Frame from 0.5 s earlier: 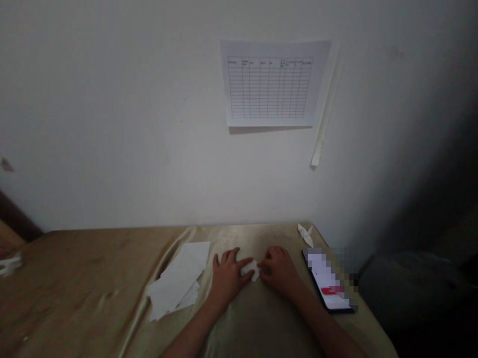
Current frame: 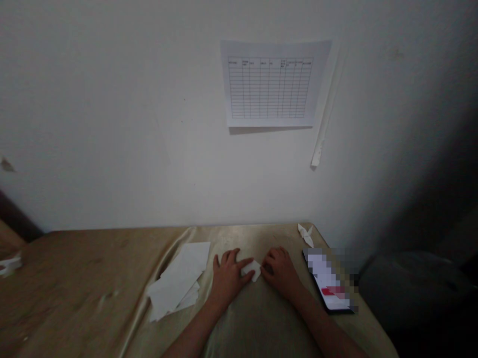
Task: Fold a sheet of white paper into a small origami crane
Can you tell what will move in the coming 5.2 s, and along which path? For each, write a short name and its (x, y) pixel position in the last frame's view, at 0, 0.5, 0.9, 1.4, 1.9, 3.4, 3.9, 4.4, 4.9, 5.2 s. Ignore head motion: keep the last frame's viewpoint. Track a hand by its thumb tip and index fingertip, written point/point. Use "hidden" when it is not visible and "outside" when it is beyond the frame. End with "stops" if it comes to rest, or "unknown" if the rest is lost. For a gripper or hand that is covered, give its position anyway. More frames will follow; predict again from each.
left hand: (252, 273)/(252, 259) (252, 274)/(252, 259) (252, 274)/(252, 259) (247, 272)/(252, 258) (248, 273)/(250, 264) (249, 272)/(252, 265) (240, 280)/(243, 274) (248, 272)/(254, 258) (250, 274)/(251, 265) (245, 278)/(245, 275)
right hand: (263, 268)/(263, 267) (259, 271)/(252, 261) (259, 271)/(255, 263) (260, 268)/(260, 266) (259, 268)/(253, 262) (259, 267)/(256, 263) (259, 267)/(256, 263) (259, 267)/(252, 258) (259, 267)/(258, 266) (259, 268)/(260, 265)

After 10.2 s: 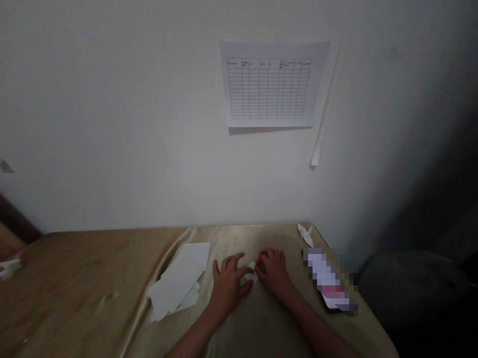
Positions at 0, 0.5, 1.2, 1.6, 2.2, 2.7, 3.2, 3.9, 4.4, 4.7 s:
right hand: (257, 266)/(257, 265) (259, 265)/(259, 266) (260, 264)/(259, 266) (258, 267)/(256, 266) (255, 275)/(256, 267) (252, 285)/(256, 266) (258, 269)/(257, 266) (252, 278)/(257, 267) (259, 264)/(258, 263) (260, 263)/(258, 262)

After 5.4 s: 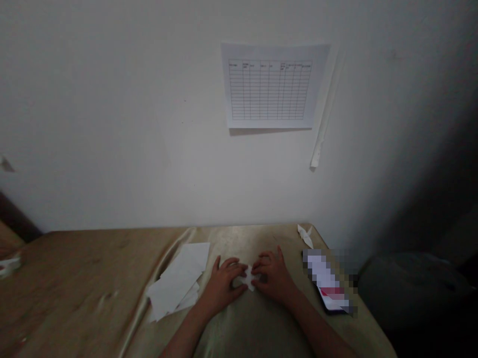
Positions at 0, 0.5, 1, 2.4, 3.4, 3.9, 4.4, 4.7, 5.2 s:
left hand: (244, 290)/(247, 278) (245, 280)/(246, 278) (245, 281)/(243, 279) (242, 284)/(247, 282) (242, 282)/(246, 280) (242, 281)/(246, 282) (242, 281)/(245, 283) (242, 281)/(245, 283) (244, 276)/(244, 275)

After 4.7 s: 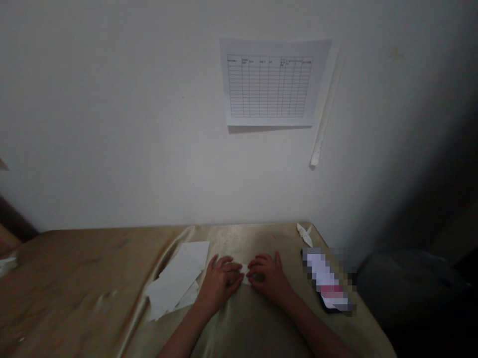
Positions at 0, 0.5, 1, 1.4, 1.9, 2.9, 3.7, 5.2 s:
left hand: (241, 280)/(244, 281) (243, 275)/(244, 274) (241, 275)/(244, 272) stops
right hand: (250, 280)/(246, 279) (251, 276)/(249, 275) (248, 277)/(249, 273) (255, 282)/(249, 274) (258, 285)/(251, 276) (256, 271)/(251, 272) (257, 272)/(251, 271) (253, 268)/(252, 268)

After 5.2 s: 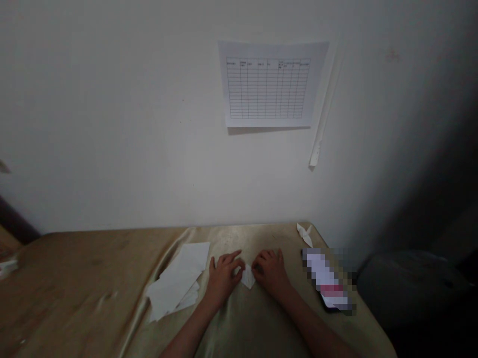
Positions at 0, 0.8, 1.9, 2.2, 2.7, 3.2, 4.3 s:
small folded white paper: (248, 275) (249, 276) (247, 282) (247, 281) (247, 279) (260, 260) (253, 270)
left hand: (238, 273)/(245, 269) (244, 290)/(245, 272) (242, 283)/(249, 271) (241, 283)/(246, 272) (240, 277)/(243, 269) (241, 272)/(242, 256) (248, 283)/(253, 270)
right hand: (253, 269)/(253, 268) (252, 287)/(253, 269) (252, 280)/(251, 272) (251, 282)/(251, 272) (252, 277)/(252, 273) (264, 263)/(262, 262) (260, 268)/(255, 268)

